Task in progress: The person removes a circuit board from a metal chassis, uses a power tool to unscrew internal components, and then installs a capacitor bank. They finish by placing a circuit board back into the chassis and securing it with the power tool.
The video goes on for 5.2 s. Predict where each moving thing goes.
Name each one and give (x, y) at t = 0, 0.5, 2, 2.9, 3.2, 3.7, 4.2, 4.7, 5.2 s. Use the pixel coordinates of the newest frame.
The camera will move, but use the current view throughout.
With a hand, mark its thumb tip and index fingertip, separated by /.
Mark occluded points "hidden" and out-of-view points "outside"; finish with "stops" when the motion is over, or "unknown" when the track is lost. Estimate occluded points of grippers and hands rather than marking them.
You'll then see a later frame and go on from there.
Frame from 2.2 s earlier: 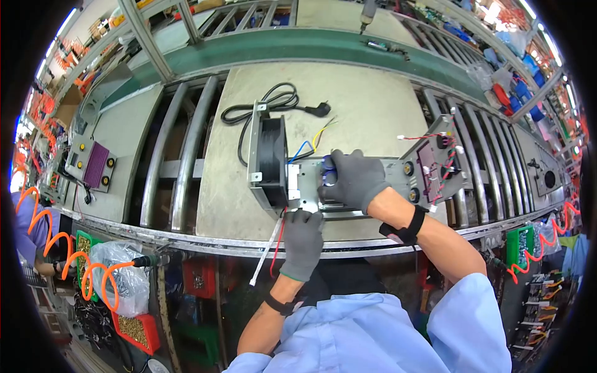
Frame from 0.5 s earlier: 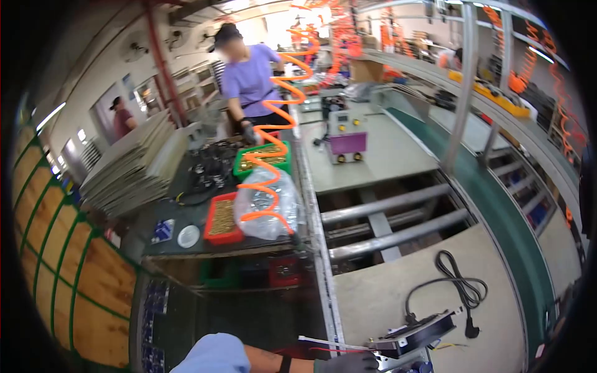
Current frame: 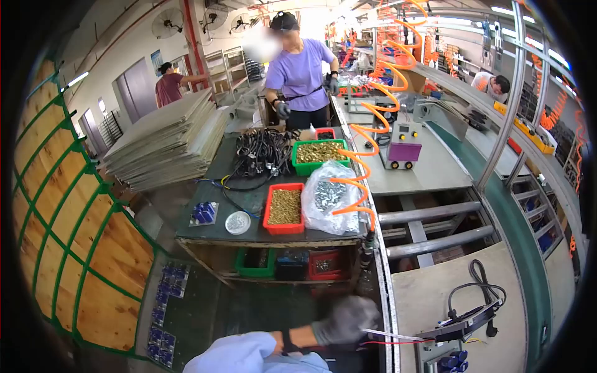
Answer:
small white dish of screws: (238, 223) (236, 222) outside stops
pneumatic screwdriver with orange hose: hidden hidden outside outside outside outside outside outside (474, 366)
left hand: (367, 320)/(371, 314) (248, 229)/(225, 213) outside outside outside outside stops

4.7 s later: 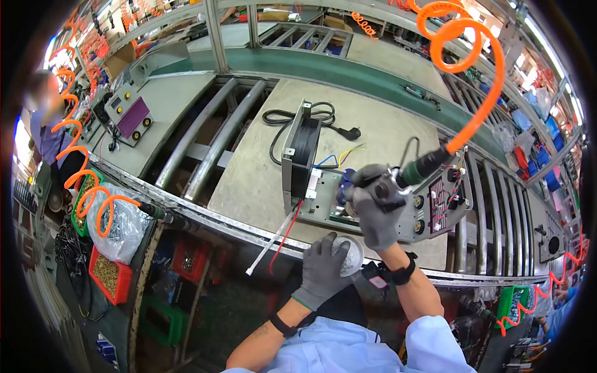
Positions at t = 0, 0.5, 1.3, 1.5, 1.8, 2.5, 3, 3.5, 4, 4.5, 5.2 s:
pneumatic screwdriver with orange hose: (383, 190) (359, 170) (383, 220) (376, 218) (426, 173) (416, 143) (395, 219) (392, 223) (386, 206) (380, 216) (399, 173)
right hand: (354, 190)/(361, 177) (332, 179)/(337, 171) (356, 220)/(361, 209) (353, 220)/(356, 212) (396, 171)/(403, 166) (398, 145)/(403, 140) (362, 220)/(367, 205) (357, 223)/(365, 210) (355, 209)/(363, 194) (350, 219)/(359, 202) (365, 175)/(376, 156)

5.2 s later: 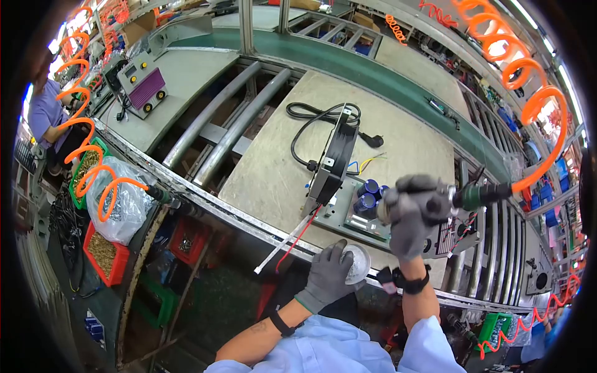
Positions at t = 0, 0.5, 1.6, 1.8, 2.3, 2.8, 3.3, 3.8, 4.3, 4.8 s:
small white dish of screws: (355, 264) (355, 264) (359, 261) (361, 247) (351, 265) (130, 307) (105, 298) stops
pneumatic screwdriver with orange hose: (434, 204) (398, 143) (468, 79) (456, 70) (447, 70) stops
yellow-green ground wire: (368, 161) (368, 161) (368, 161) (368, 161) (368, 161) (365, 164) (362, 167) (368, 189) (374, 216) (374, 197)
left hand: (362, 281)/(350, 255) (361, 281)/(350, 255) (365, 279)/(358, 241) (367, 275)/(357, 236) (359, 278)/(346, 242) (143, 303)/(120, 306) (108, 296)/(92, 301) (229, 286)/(213, 267) (369, 202)/(375, 210) (384, 202)/(376, 199)
right hand: (399, 197)/(412, 181) (376, 144)/(382, 136) (460, 70)/(462, 71) (449, 61)/(452, 63) (453, 78)/(452, 79) (449, 235)/(451, 205) (370, 174)/(367, 167) (373, 165)/(371, 162) (382, 205)/(379, 199) (373, 224)/(371, 220)

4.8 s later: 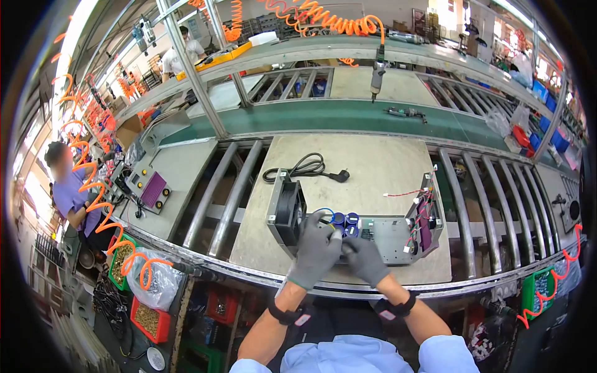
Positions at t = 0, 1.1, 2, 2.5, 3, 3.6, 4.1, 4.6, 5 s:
yellow-green ground wire: (332, 227) (331, 208) (331, 208) (331, 208) (331, 208) (331, 208) (331, 208) (335, 212) (338, 216)
left hand: (335, 228)/(332, 228) (331, 244)/(326, 245) (341, 246)/(339, 254) (339, 245)/(334, 234) (328, 250)/(327, 238) (327, 250)/(327, 239) (327, 251)/(326, 240) (320, 246)/(316, 216) (323, 237)/(323, 231)
right hand: (341, 248)/(342, 245) (338, 268)/(333, 277) (343, 273)/(345, 279) (352, 259)/(350, 254) (350, 251)/(346, 245) (351, 255)/(345, 250) (351, 255)/(344, 250) (328, 215)/(329, 214) (341, 203)/(343, 205)

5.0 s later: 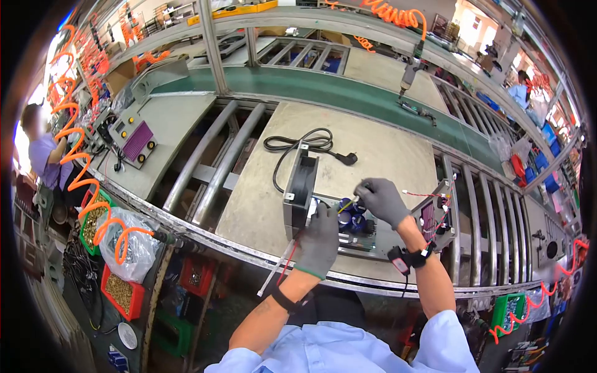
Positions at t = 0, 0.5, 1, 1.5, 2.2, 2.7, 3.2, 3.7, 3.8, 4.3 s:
yellow-green ground wire: (349, 203) (331, 198) (347, 193) stops
white sleeved cable: (275, 269) (275, 269) (275, 269) (275, 269) (344, 273) (356, 232) (353, 219) (352, 218) (350, 218) (346, 216)
red fan wire: (286, 264) (286, 264) (286, 264) (286, 264) (286, 264) (286, 264) (286, 264) (286, 264) (286, 264) (292, 252)
left hand: (330, 223)/(331, 216) (324, 229)/(326, 221) (322, 229)/(322, 224) (317, 253)/(318, 240) (346, 256)/(345, 263) (347, 231)/(341, 221) (334, 223)/(336, 209) (333, 224)/(333, 206) (332, 225)/(333, 206) (292, 261)/(290, 254)
right hand: (357, 190)/(356, 192) (338, 182)/(343, 179) (343, 232)/(353, 236) (357, 233)/(362, 241) (355, 298)/(353, 303) (369, 257)/(369, 254) (365, 242)/(363, 237) (362, 242)/(360, 237) (359, 242)/(359, 236) (359, 253)/(355, 242)

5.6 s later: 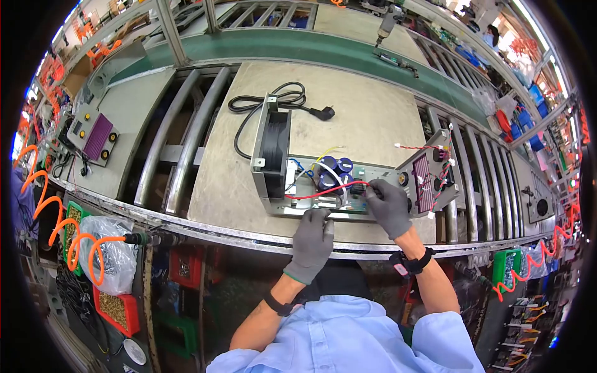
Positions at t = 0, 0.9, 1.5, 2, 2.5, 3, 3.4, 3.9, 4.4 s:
black cable with white connectors: hidden hidden hidden hidden hidden (488, 317) (570, 268) (421, 79) (422, 145)
red fan wire: (326, 191) (325, 190) (342, 191) stops
left hand: (329, 224)/(327, 213) (328, 226)/(325, 213) (330, 229)/(330, 216) (352, 234)/(344, 221) (354, 235)/(347, 224) (347, 235)/(340, 218) (342, 235)/(341, 219) (347, 234)/(347, 218) (348, 231)/(347, 217)
right hand: (369, 189)/(370, 185) (364, 192)/(366, 192) (415, 302)/(416, 300) (446, 298)/(449, 301) (458, 298)/(457, 298) (489, 313)/(491, 315) (569, 266)/(570, 263) (392, 138)/(393, 135) (367, 174)/(373, 176)

